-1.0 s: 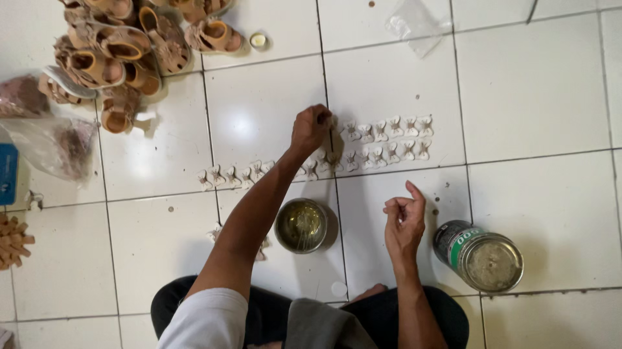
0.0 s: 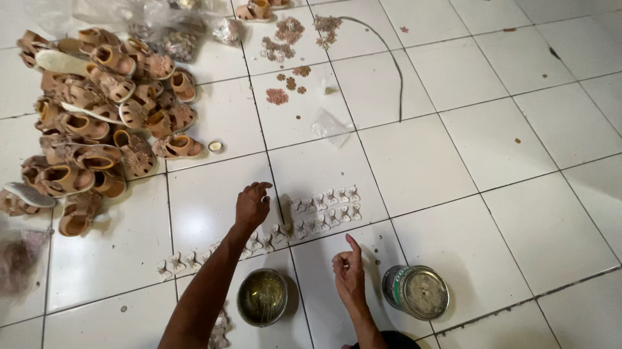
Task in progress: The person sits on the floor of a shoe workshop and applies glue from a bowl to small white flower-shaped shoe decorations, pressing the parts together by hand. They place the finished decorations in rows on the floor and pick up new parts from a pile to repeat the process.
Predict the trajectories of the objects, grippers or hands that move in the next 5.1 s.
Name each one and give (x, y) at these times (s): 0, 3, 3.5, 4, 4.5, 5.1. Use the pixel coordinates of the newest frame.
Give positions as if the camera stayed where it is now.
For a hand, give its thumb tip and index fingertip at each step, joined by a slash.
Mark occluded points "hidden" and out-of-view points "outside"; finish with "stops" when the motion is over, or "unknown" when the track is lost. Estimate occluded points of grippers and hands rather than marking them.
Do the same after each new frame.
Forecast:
right hand: (335, 252)/(347, 231) (365, 271)/(376, 250) (339, 287)/(344, 270) (269, 348)/(282, 297) (271, 309)/(271, 286) (277, 290)/(273, 270)

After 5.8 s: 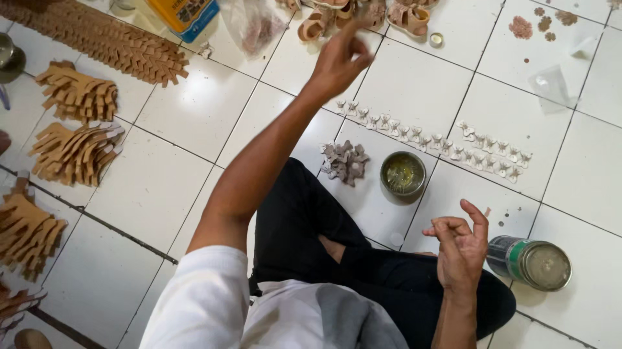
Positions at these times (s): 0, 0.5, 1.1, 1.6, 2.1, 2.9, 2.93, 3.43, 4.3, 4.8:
white bow-shaped decoration: hidden hidden (332, 150) (383, 196) (352, 202) (340, 160) (340, 161) (399, 184) (393, 194) (410, 202)
left hand: (380, 50)/(377, 13) (328, 154)/(331, 136) (333, 144)/(335, 142) (383, 198)/(387, 193) (355, 205)/(357, 199) (334, 154)/(338, 151) (335, 154)/(339, 152) (389, 181)/(391, 178) (391, 193)/(392, 191) unknown
right hand: (441, 222)/(462, 201) (450, 231)/(466, 212) (432, 222)/(442, 211) (395, 197)/(417, 176) (421, 213)/(431, 199) (393, 309)/(387, 267) (401, 316)/(398, 276) (404, 194)/(422, 165) (401, 196)/(413, 174) (419, 205)/(433, 186)

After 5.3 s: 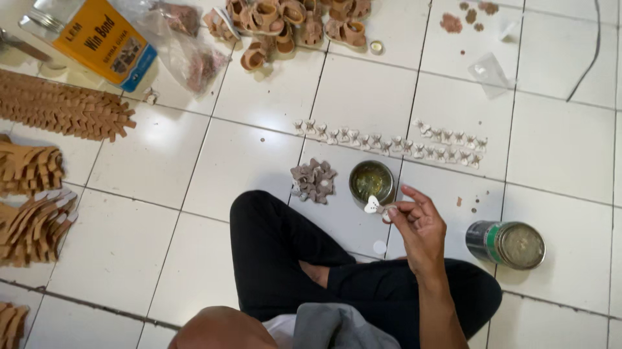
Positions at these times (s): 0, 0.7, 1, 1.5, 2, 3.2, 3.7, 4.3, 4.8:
white bow-shaped decoration: (379, 208) (337, 196) (307, 201) (318, 192) (340, 203) (345, 204) (332, 194) (317, 187) (338, 186)
right hand: (392, 209)/(403, 186) (389, 195)/(399, 179) (356, 193)/(367, 177) (359, 212)/(368, 206) (361, 229)/(350, 214) (362, 217)/(352, 199) (374, 214)/(372, 197) (359, 196)/(372, 193) (368, 222)/(361, 207)

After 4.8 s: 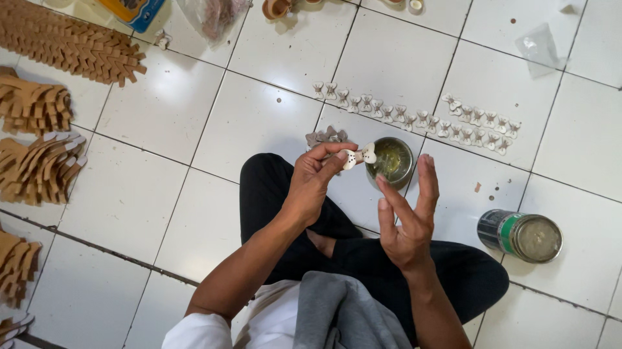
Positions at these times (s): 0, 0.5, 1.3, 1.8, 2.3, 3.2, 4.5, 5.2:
white bow-shaped decoration: (359, 156) (365, 165) (319, 159) (347, 162) (363, 169) (344, 149) (433, 108) (430, 103)
left hand: (345, 153)/(356, 147) (352, 163)/(361, 156) (312, 160)/(317, 152) (336, 160)/(345, 155) (350, 172)/(359, 167) (345, 146)/(347, 148) (437, 106)/(446, 101) (447, 106)/(456, 95)
right hand: (386, 198)/(380, 181) (385, 189)/(378, 168) (367, 164)/(383, 148) (382, 196)/(382, 189) (369, 194)/(355, 171) (426, 194)/(435, 176) (440, 194)/(449, 184) (439, 192)/(453, 182)

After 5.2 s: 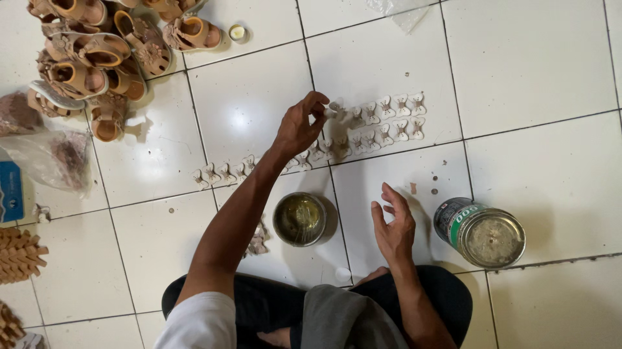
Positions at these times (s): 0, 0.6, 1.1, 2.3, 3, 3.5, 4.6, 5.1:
white bow-shaped decoration: (330, 111) (326, 154) (261, 189) (284, 177) (291, 171) (310, 153) (331, 110) (332, 111)
white bow-shaped decoration: (313, 116) (299, 122) (299, 122) (299, 122) (299, 122) (299, 122) hidden hidden
white bow-shaped decoration: (343, 115) (347, 146) (345, 116) (345, 118) (343, 115) stops
left hand: (328, 114)/(328, 98) (316, 161)/(322, 144) (252, 191)/(255, 179) (273, 179)/(274, 168) (281, 175)/(282, 164) (303, 153)/(305, 141) (327, 108)/(326, 110) (322, 108)/(326, 109)
right hand: (374, 204)/(384, 183) (356, 133)/(370, 109) (344, 100)/(341, 81) (347, 100)/(336, 78) (347, 98)/(329, 76) (369, 126)/(371, 92) (371, 175)/(389, 142) (345, 138)/(352, 97)

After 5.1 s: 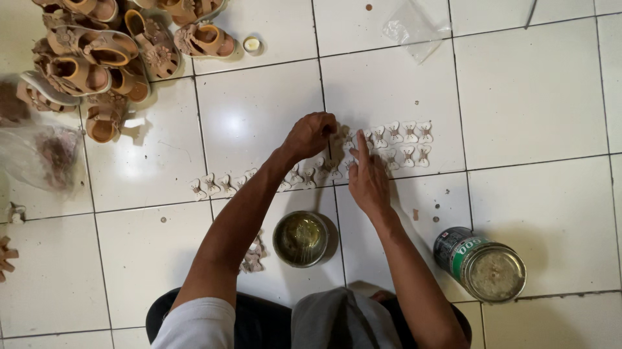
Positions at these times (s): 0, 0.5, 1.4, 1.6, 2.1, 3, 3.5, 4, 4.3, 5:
white bow-shaped decoration: hidden hidden hidden hidden (300, 133) (315, 137) (315, 133) (314, 137) stops
left hand: (330, 127)/(334, 129) (330, 129)/(330, 128) (328, 125)/(330, 124) (329, 125)/(331, 124) (302, 130)/(302, 120) (312, 137)/(306, 120) (315, 140)/(312, 110) (310, 141)/(308, 124) (311, 141)/(307, 125) (238, 183)/(243, 187)
right hand: (352, 159)/(362, 121) (348, 157)/(362, 116) (347, 155)/(353, 120) (342, 153)/(343, 117) (334, 150)/(334, 115) (384, 231)/(398, 204) (379, 220)/(397, 193) (381, 218)/(402, 191) (380, 217)/(399, 191) (386, 207)/(403, 183)

